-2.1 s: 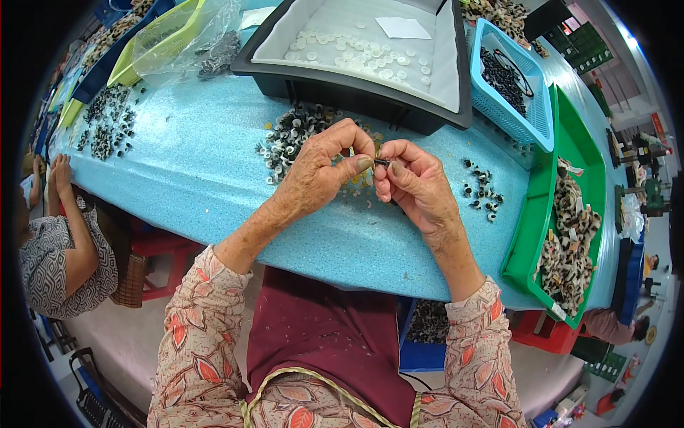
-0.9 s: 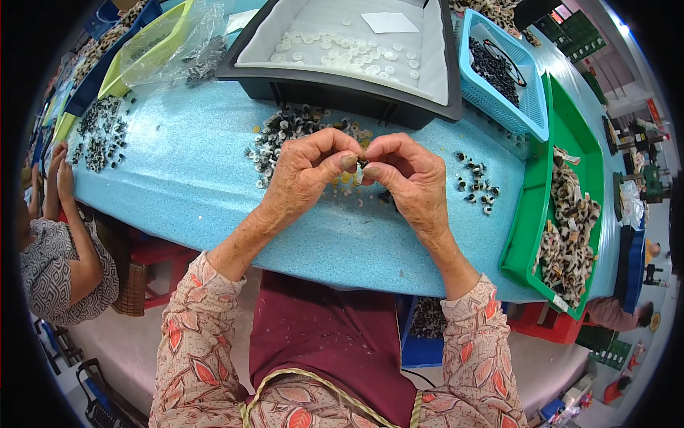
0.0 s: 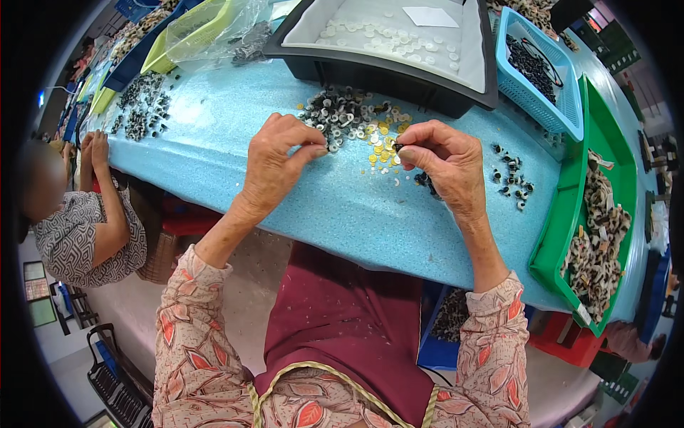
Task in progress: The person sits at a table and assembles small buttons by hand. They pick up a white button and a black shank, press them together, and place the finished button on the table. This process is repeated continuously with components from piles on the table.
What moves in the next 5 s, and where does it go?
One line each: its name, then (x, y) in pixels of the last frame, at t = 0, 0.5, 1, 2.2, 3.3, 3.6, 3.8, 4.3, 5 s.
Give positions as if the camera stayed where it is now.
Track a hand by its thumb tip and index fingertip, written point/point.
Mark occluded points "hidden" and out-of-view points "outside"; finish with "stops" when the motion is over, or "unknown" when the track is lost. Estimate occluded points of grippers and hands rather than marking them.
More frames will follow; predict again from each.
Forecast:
black button shank: (398, 147) (400, 146) (400, 142) (419, 136) (455, 126) (483, 151) hidden hidden hidden
white button cap: hidden (344, 126) (394, 139) (416, 134) hidden hidden hidden hidden hidden
black button shank: hidden hidden hidden hidden hidden hidden hidden (458, 182) (454, 160)
left hand: (321, 149)/(319, 140) (340, 131)/(341, 128) (390, 128)/(392, 131) (391, 122)/(385, 107) (400, 149)/(398, 139) (401, 192)/(404, 174) (400, 187)/(404, 175) (395, 161)/(396, 153) (397, 164)/(397, 156)
right hand: (403, 150)/(402, 140) (403, 151)/(402, 142) (405, 147)/(404, 139) (422, 134)/(414, 130) (456, 125)/(444, 119) (484, 155)/(478, 145) (509, 182)/(509, 171) (463, 190)/(463, 177) (456, 164)/(453, 154)

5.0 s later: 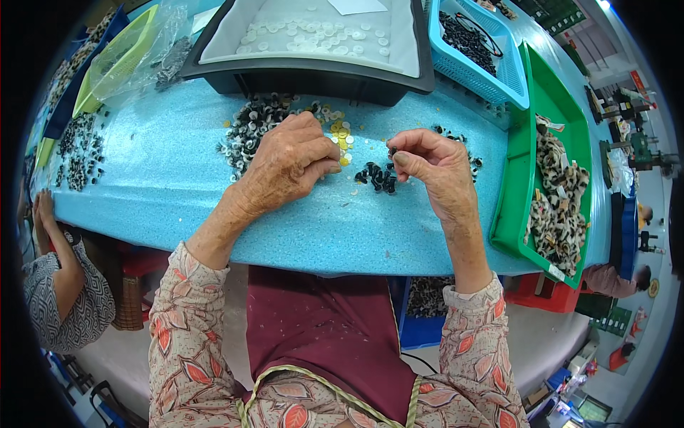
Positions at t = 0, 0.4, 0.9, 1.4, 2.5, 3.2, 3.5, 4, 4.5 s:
black button shank: (392, 152) (353, 125) (373, 118) (375, 117) (341, 136) (340, 147) (341, 144) (359, 126) (362, 129)
small yellow disc: hidden hidden hidden hidden (333, 131) (335, 145) (336, 137) hidden hidden
left hand: (333, 166)/(332, 158) (321, 124)/(322, 130) (299, 134)/(302, 126) (320, 144)/(323, 136) (332, 130)/(332, 128) (337, 147)/(330, 129) (331, 134)/(324, 112) (281, 151)/(289, 139) (297, 122)/(300, 118)
right hand: (395, 155)/(390, 145) (357, 129)/(354, 120) (378, 118)/(372, 111) (376, 121)/(371, 110) (348, 141)/(343, 132) (344, 152)/(335, 139) (347, 145)/(342, 135) (364, 130)/(363, 119) (361, 135)/(360, 109)

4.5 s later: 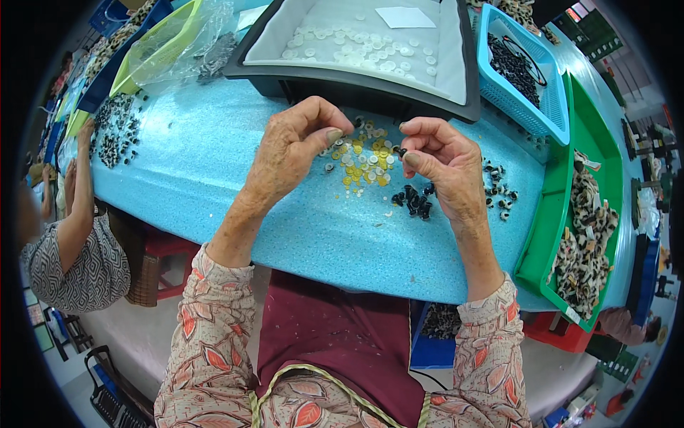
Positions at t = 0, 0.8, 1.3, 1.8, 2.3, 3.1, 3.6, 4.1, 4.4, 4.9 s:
black button shank: (402, 152) (389, 159) (397, 157) (392, 153) (403, 153) (411, 142) hidden hidden hidden hidden
white button cap: hidden hidden (377, 141) (386, 149) (397, 152) (409, 140) hidden hidden hidden hidden
black button shank: hidden hidden hidden hidden hidden hidden hidden (435, 187) (434, 168) (415, 152)
left hand: (338, 136)/(341, 133) (329, 167)/(331, 158) (370, 135)/(367, 134) (381, 143)/(377, 134) (373, 139)/(368, 125) (381, 147)/(375, 140) (373, 143)/(371, 137) (371, 158)/(376, 151) (375, 185)/(380, 177) (379, 170)/(380, 164)
right hand: (401, 157)/(402, 130) (393, 164)/(392, 138) (399, 163)/(400, 134) (394, 159)/(395, 134) (402, 156)/(396, 144) (415, 136)/(410, 133) (478, 181)/(478, 168) (446, 192)/(442, 181) (438, 172)/(433, 160) (423, 151)/(414, 140)

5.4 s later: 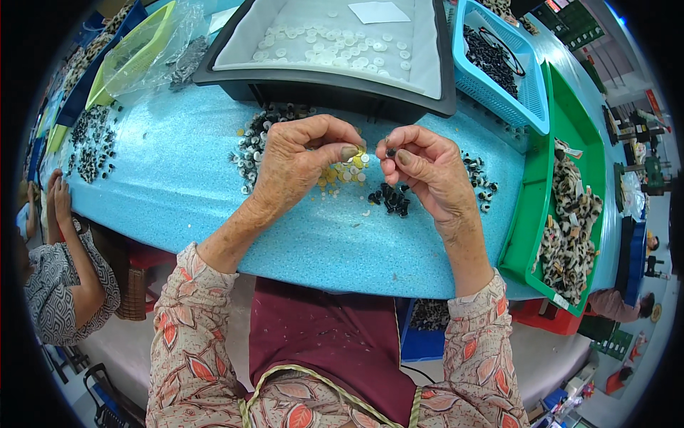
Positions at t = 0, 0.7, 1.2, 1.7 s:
black button shank: (390, 153) (373, 157) (376, 154) (373, 164)
small yellow disc: (360, 149) (363, 151) (366, 149) (366, 162)
left hand: (353, 151)/(357, 143) (357, 149)/(362, 149) (353, 149)/(363, 152) (364, 168)/(359, 161)
right hand: (400, 152)/(390, 140) (378, 160)/(377, 149) (381, 156)/(377, 147) (377, 167)/(375, 156)

